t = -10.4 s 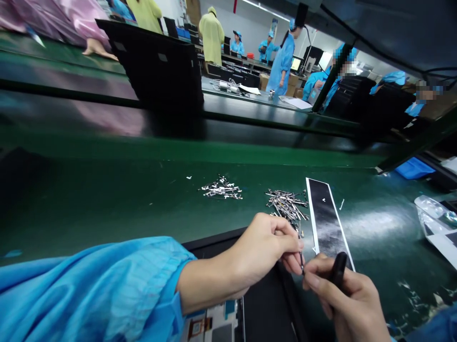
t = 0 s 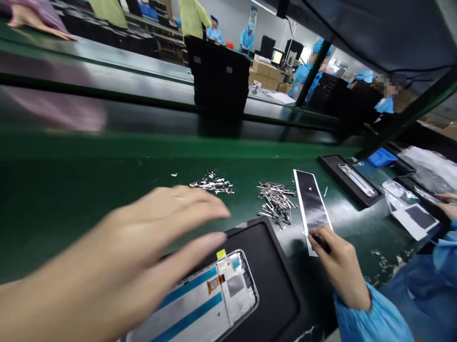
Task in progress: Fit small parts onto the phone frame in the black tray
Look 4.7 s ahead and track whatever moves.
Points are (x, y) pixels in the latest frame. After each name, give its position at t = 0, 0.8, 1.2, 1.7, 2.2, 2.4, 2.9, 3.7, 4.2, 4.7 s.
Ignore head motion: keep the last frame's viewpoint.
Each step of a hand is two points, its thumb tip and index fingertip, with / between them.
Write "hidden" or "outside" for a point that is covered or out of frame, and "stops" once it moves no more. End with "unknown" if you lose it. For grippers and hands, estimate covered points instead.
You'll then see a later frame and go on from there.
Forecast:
black tweezers: (321, 242) (320, 217) (328, 221) (325, 221) (323, 224) (324, 223) (313, 220) (319, 233) (331, 246) (379, 254)
thin flex cable: hidden (298, 214) (303, 207) (300, 212) (300, 229) (302, 231) (293, 226) (291, 227) hidden hidden
left hand: (236, 233)/(243, 226) (275, 210)/(275, 215) (296, 209)/(298, 214) (302, 214)/(301, 221) (298, 230)/(298, 242) (299, 232)/(301, 244) (296, 224)/(296, 232) (292, 215)/(295, 219) (313, 235)/(314, 242) (321, 249)/(321, 258)
right hand: (313, 238)/(307, 239) (304, 216)/(307, 223) (310, 210)/(308, 215) (306, 211)/(300, 216) (301, 223)/(303, 231) (304, 222)/(307, 231) (294, 217)/(297, 224) (292, 237)/(290, 244) (314, 248)/(325, 257) (369, 245)/(361, 251)

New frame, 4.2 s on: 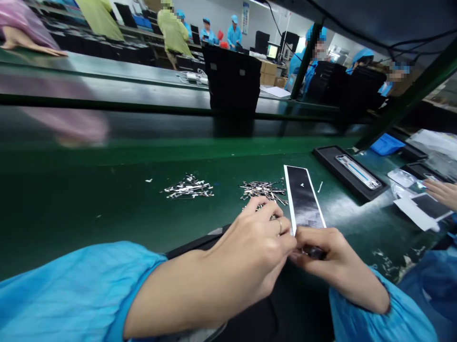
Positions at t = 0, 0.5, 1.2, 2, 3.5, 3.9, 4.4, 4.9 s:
black tweezers: (313, 253) (375, 260) (353, 272) (346, 265) (355, 275) (355, 276) (358, 276) (366, 277)
left hand: (289, 242)/(292, 250) (308, 254)/(309, 265) (290, 278)/(294, 285) (286, 294)/(297, 284) (300, 268)/(307, 272) (302, 268)/(307, 272) (304, 268)/(309, 273) (310, 263)/(308, 270)
right hand: (294, 256)/(305, 267) (364, 249)/(355, 255) (329, 269)/(327, 264) (323, 262)/(323, 259) (334, 269)/(333, 265) (333, 269)/(333, 266) (333, 268)/(334, 266) (339, 266)/(343, 263)

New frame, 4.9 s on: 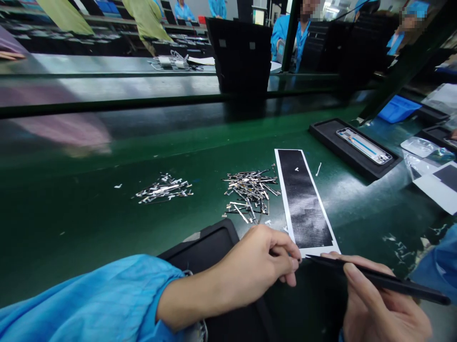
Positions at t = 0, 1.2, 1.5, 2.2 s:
black tweezers: (375, 277) hidden outside (175, 300)
thin flex cable: (301, 258) hidden hidden (139, 306)

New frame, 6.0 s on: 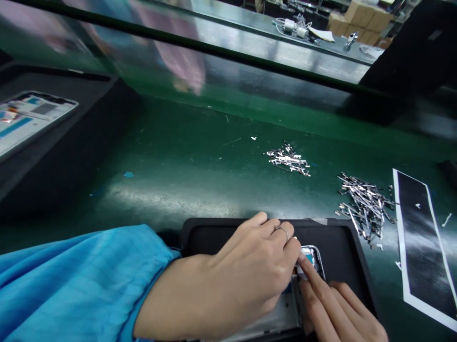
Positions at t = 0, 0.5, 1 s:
left hand: (287, 257)/(290, 259) (277, 259)/(289, 261) (293, 256)/(288, 259)

